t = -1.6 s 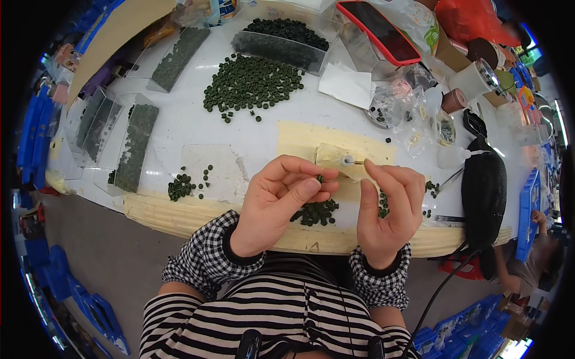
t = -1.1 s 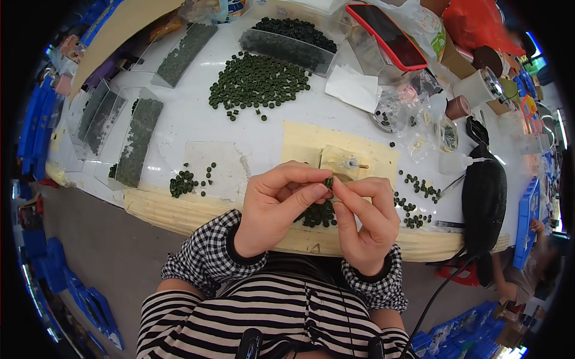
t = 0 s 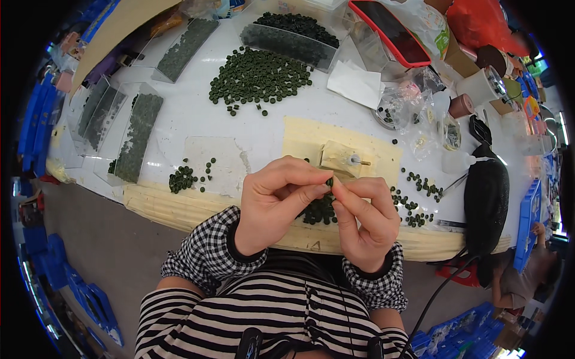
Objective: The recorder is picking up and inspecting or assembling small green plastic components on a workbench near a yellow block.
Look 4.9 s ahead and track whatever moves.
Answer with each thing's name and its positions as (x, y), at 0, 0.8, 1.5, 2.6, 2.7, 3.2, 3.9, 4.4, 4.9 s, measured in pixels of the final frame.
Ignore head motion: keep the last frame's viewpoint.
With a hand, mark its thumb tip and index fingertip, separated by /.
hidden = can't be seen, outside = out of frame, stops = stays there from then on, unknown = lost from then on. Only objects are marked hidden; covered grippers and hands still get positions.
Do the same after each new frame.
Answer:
needle tool with tan handle: (363, 162) (363, 162) (363, 162) (363, 162) (363, 162) (363, 162) (363, 162) (363, 162) (383, 176)
small green plastic piece: (329, 182) (331, 181) (333, 198) (301, 102) stops
small green plastic piece: hidden hidden hidden hidden hidden hidden (278, 146) (316, 159) (324, 171)
left hand: (319, 191)/(329, 176) (321, 190)/(331, 170) (325, 199)/(329, 187) (301, 173)/(313, 159) (293, 176)/(308, 162) (274, 188)/(290, 172) (265, 139)/(281, 139) (300, 155)/(319, 150) (307, 170)/(323, 157)
right hand: (333, 201)/(334, 180) (334, 202)/(336, 180) (342, 203)/(346, 181) (344, 201)/(348, 183) (345, 201)/(349, 183) (346, 200)/(349, 182) (346, 198)/(350, 180) (375, 176)/(382, 161) (383, 180)/(391, 170)

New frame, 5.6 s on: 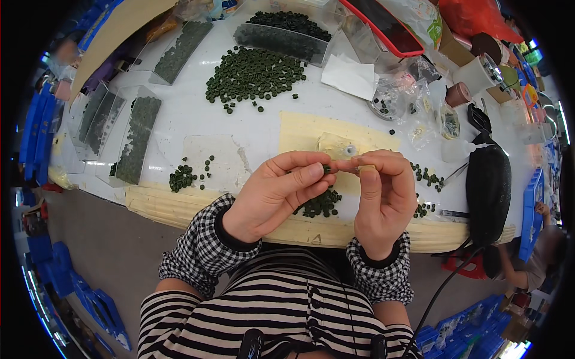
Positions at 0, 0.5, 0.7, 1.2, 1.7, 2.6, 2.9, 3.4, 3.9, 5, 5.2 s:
needle tool with tan handle: (358, 169) (368, 165) (369, 153) (357, 146) stops
small green plastic piece: (326, 169) (325, 169) (319, 167) (319, 166) (325, 169) (325, 170) (326, 169) (327, 169) (327, 170) (327, 183) (327, 183)
left hand: (309, 167)/(326, 157) (309, 166)/(324, 157) (308, 164)/(319, 158) (313, 173)/(316, 159) (319, 179)/(321, 159) (318, 180)/(324, 163) (318, 180)/(325, 163) (319, 179)/(323, 162) (315, 181)/(321, 166) (320, 190)/(323, 172) (320, 190)/(322, 172)
right hand: (363, 170)/(360, 161) (373, 165)/(374, 158) (376, 156)/(382, 151) (342, 186)/(344, 163) (331, 190)/(330, 165) (330, 192)/(328, 169) stops

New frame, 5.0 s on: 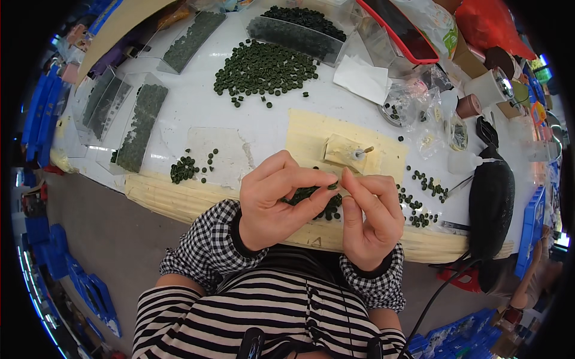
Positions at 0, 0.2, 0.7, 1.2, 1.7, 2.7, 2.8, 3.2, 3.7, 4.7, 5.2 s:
small green plastic piece: (332, 186) (332, 186) (332, 173) (334, 174) (334, 174) (340, 168) (340, 167) (335, 166) (331, 176) (273, 127) (273, 125)
left hand: (324, 193)/(329, 175) (324, 192)/(329, 174) (326, 183)/(334, 160) (327, 184)/(336, 161) (327, 185)/(335, 162) (326, 188)/(338, 153) (325, 188)/(338, 154) (320, 188)/(334, 154) (322, 186)/(331, 163) (269, 129)/(270, 118) (261, 115)/(276, 104)

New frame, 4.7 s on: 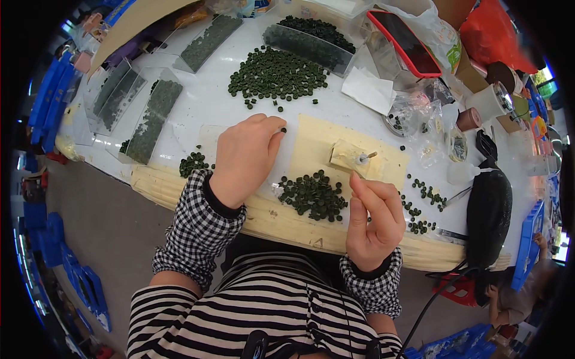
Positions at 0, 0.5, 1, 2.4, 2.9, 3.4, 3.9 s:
needle tool with tan handle: (370, 155) (370, 155) (373, 158) (370, 167) (369, 160) stops
small green plastic piece: hidden hidden (324, 154) (333, 167) (329, 159) (334, 168) (334, 174)
left hand: (279, 132)/(281, 122) (274, 117)/(288, 108) (310, 141)/(331, 147) (318, 158)/(340, 159) (325, 166)/(333, 146) (327, 179)/(331, 161) (325, 184)/(334, 168)
right hand: (349, 196)/(353, 175) (382, 180)/(390, 161) (377, 162)/(384, 151) (391, 165)/(393, 165) (373, 163)/(381, 151) (337, 194)/(341, 170) (339, 197)/(340, 173)

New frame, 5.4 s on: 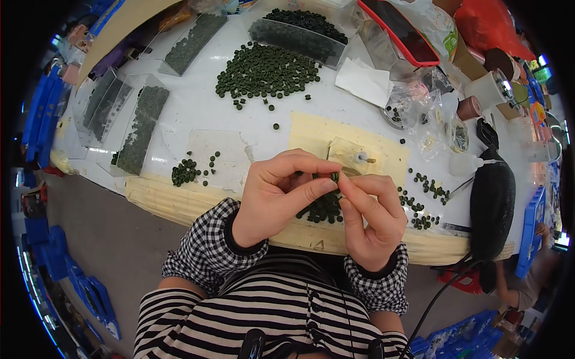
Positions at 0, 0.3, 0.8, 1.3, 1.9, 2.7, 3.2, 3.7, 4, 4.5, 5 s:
needle tool with tan handle: (369, 160) (369, 160) (369, 160) (369, 160) (369, 160) (377, 180) (368, 178) (364, 178) (365, 178) (363, 178) (381, 159)
small green plastic piece: (276, 127) (276, 127) (276, 127) (276, 121) (275, 106) stops
small green plastic piece: (335, 177) (333, 180) (333, 181) (279, 136) stops
left hand: (328, 188)/(335, 167) (326, 190)/(327, 173) (325, 188)/(328, 174) (276, 141)/(275, 128) (266, 121)/(288, 121) (322, 166)/(342, 156) (323, 173)/(345, 165) (323, 179)/(337, 165) (324, 180)/(337, 165) (324, 179)/(338, 164) (323, 172)/(331, 141)
right hand: (339, 198)/(341, 176) (349, 191)/(354, 171) (354, 187)/(360, 169) (355, 190)/(361, 172) (385, 166)/(395, 151) (387, 179)/(389, 169) (380, 177)/(378, 167) (385, 177)/(381, 167) (385, 178)/(377, 169) (373, 177)/(375, 169) (388, 159)/(396, 157)

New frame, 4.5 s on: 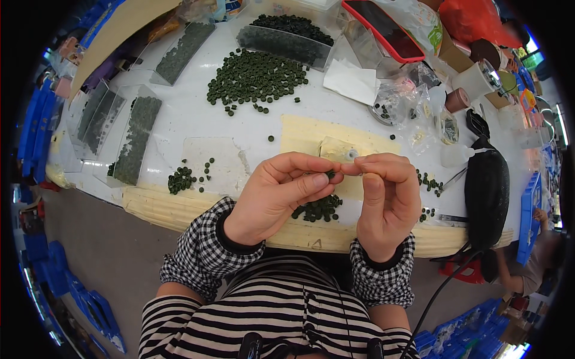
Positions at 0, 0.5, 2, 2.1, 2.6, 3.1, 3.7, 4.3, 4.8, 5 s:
needle tool with tan handle: (354, 174) (370, 155) (360, 184) (359, 183) (362, 157) (356, 160) stops
left hand: (316, 178)/(329, 163) (315, 171)/(321, 141) (320, 181)/(328, 152) unknown
right hand: (364, 173)/(365, 165) (377, 155)/(385, 152) (361, 183)/(371, 176) (358, 182)/(369, 176) (370, 158)/(377, 153) (360, 174)/(363, 162) (334, 194)/(332, 172) (346, 192)/(347, 173) unknown

